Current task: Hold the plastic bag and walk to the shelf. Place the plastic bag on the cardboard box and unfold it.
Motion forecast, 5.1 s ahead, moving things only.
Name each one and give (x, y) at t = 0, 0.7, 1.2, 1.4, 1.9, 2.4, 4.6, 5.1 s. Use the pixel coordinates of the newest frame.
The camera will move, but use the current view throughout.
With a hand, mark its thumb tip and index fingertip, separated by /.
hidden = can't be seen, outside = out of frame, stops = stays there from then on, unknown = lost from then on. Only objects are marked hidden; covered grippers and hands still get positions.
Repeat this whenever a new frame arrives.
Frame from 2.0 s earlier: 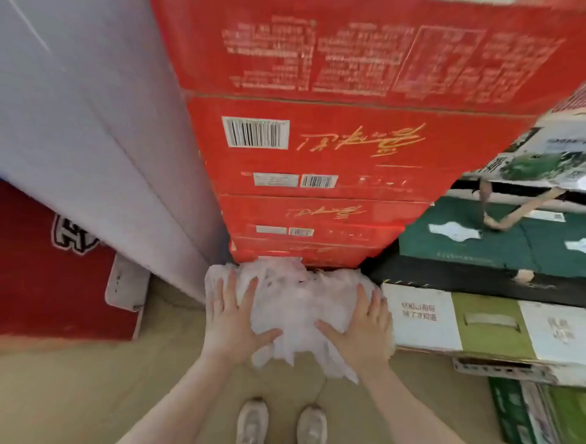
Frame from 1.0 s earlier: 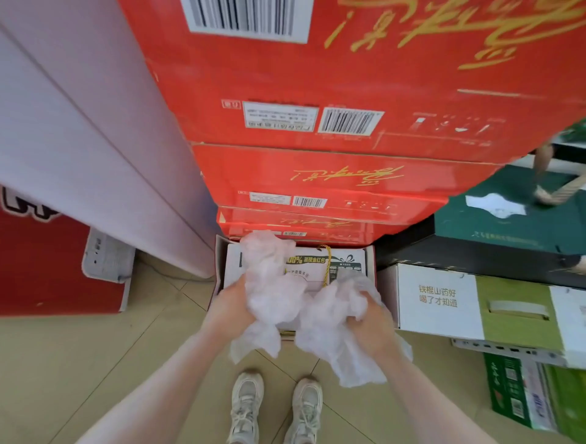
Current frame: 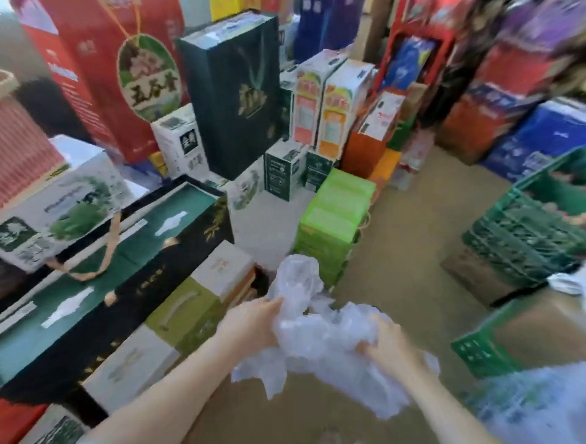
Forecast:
translucent white plastic bag: (284, 316) (416, 182) (460, 133) (473, 108) (494, 65) (514, 36) hidden (549, 10)
translucent white plastic bag: (355, 355) (456, 206) (503, 156) (513, 117) (529, 68) (548, 31) outside (573, 12)
left hand: (279, 328)/(277, 304) (426, 181)/(419, 178) (466, 128)/(457, 127) (482, 104)/(472, 104) (499, 61)/(491, 61) (516, 34)/(513, 31) unknown
right hand: (355, 339)/(365, 322) (455, 186)/(451, 193) (503, 140)/(503, 143) (516, 105)/(521, 108) (534, 57)/(538, 58) (554, 17)/(557, 19) outside outside

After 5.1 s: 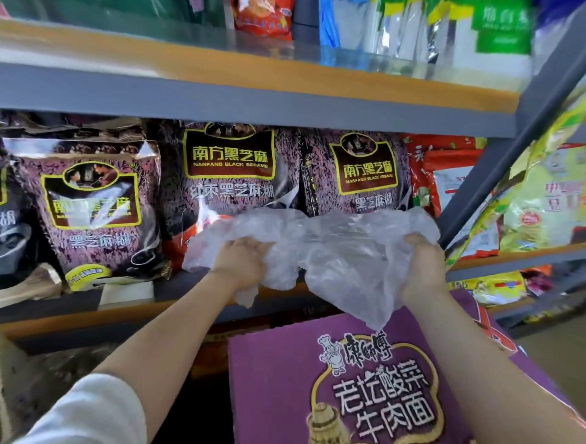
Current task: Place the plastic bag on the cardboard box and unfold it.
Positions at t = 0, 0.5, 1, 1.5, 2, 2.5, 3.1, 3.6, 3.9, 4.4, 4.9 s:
translucent white plastic bag: (247, 238) (234, 236) (252, 243) stops
translucent white plastic bag: (359, 261) (377, 280) (455, 412) outside outside outside outside outside outside outside outside
left hand: (261, 258)/(270, 244) (280, 246)/(263, 234) (439, 357)/(452, 369) outside (491, 412)/(453, 384) outside outside outside outside outside (478, 429)/outside
right hand: (403, 232)/(400, 231) (442, 231)/(434, 233) (464, 293)/(452, 300) (526, 424)/(522, 406) (572, 373)/(559, 385) (548, 338)/(551, 349) outside outside outside outside outside

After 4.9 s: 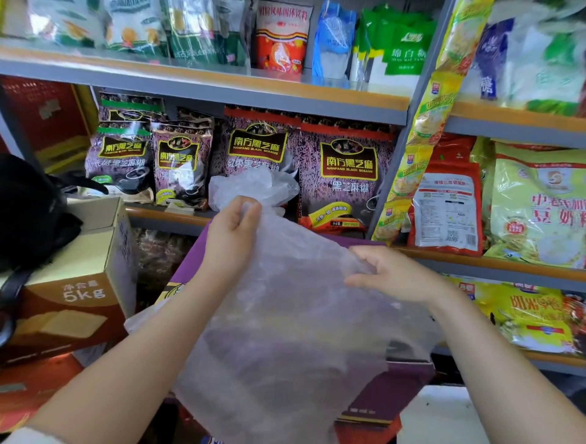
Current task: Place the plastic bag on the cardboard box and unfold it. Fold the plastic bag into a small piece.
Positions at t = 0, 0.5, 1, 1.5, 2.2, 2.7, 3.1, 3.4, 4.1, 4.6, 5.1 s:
translucent white plastic bag: (288, 330) (292, 354) (242, 351) (249, 327) (325, 338) (341, 347) (343, 336) (319, 329) (313, 297) (304, 296) (307, 286)
left hand: (257, 203)/(261, 216) (269, 234)/(262, 239) (228, 215)/(228, 225) (250, 223)/(248, 197) (339, 267)/(323, 275) (341, 293)/(339, 305) (331, 289)/(308, 301) (296, 255)/(268, 255) (243, 218)/(240, 203) (271, 274)/(255, 236) (262, 341)/(258, 313)
right hand: (340, 279)/(351, 276) (291, 266)/(293, 255) (274, 293)/(278, 301) (299, 243)/(307, 248) (408, 241)/(409, 249) (386, 243)/(391, 245) (407, 217)/(405, 221) (388, 235)/(379, 233) (335, 218)/(331, 223) (297, 265)/(305, 243) (288, 345)/(284, 309)

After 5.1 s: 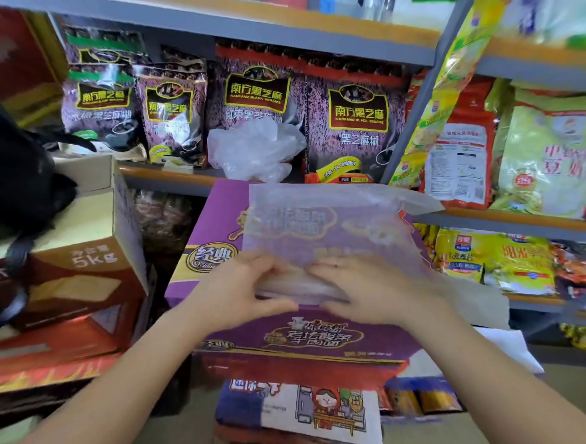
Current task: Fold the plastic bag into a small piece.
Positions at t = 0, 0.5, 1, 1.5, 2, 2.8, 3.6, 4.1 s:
translucent white plastic bag: (334, 245) (333, 233) (328, 239) (336, 241) (349, 240) (358, 233) (338, 250) (330, 256)
left hand: (297, 302)/(284, 274) (228, 273)/(240, 260) (279, 274)/(271, 281) (329, 278)/(342, 268) (327, 259)/(315, 262) (331, 280)/(314, 271) (328, 285)/(299, 290) (306, 309)/(292, 234)
right hand: (317, 302)/(308, 269) (328, 262)/(321, 259) (404, 282)/(398, 296) (474, 299)/(431, 267) (394, 271)/(372, 254) (388, 267)/(393, 276) (400, 287)/(389, 298) (358, 271)/(382, 243)

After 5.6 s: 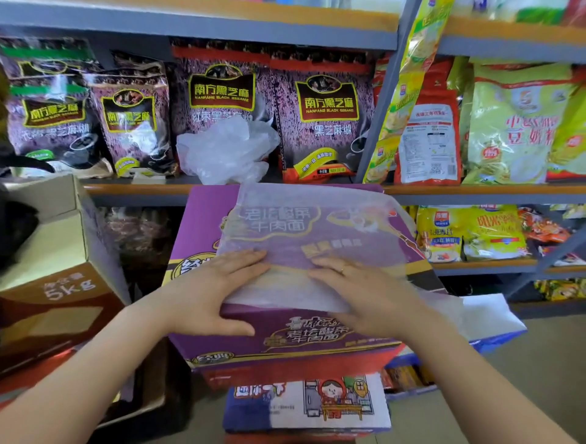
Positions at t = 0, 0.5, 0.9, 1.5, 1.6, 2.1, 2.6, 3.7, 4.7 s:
translucent white plastic bag: (311, 245) (314, 256) (313, 256) (315, 253) (314, 254) (289, 234) (283, 230) (287, 232) (287, 233)
left hand: (258, 331)/(272, 259) (230, 241)/(245, 239) (236, 225)/(225, 218) (279, 221)/(266, 209) (279, 218)/(268, 207) (221, 219)/(210, 221) (213, 216)/(211, 226) (252, 242)/(211, 206) (321, 249)/(273, 201)
right hand: (326, 309)/(306, 265) (349, 244)/(359, 249) (331, 224)/(338, 231) (332, 222)/(338, 219) (334, 225)/(341, 225) (308, 199)/(302, 202) (244, 194)/(240, 191) (261, 201)/(280, 206) (335, 188)/(337, 175)

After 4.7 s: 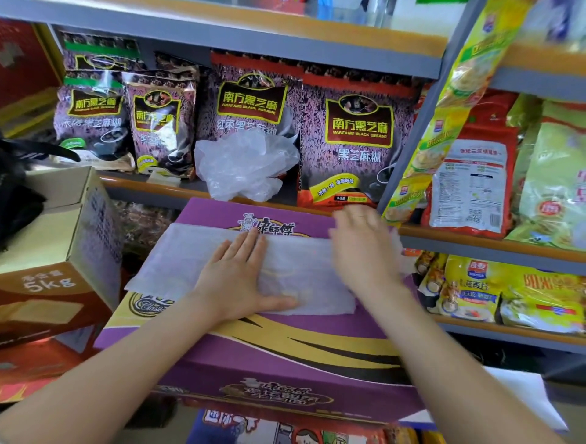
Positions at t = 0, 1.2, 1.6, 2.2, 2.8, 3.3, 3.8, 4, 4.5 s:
translucent white plastic bag: (270, 270) (264, 270) (275, 273) (266, 272) (284, 337) (280, 348) (308, 338) (302, 295) (285, 257)
left hand: (296, 302)/(266, 229) (222, 278)/(226, 233) (232, 295)/(222, 232) (262, 244)/(258, 232) (241, 352)/(255, 316) (228, 363)/(267, 339) (250, 349)/(263, 330) (280, 339)/(267, 308) (254, 266)/(250, 269)
right hand: (336, 229)/(342, 212) (273, 260)/(290, 232) (333, 267)/(363, 244) (273, 289)/(280, 258) (316, 294)/(310, 269) (331, 397)/(308, 342) (346, 353)/(366, 405) (339, 302)/(353, 340) (323, 246)/(315, 269)

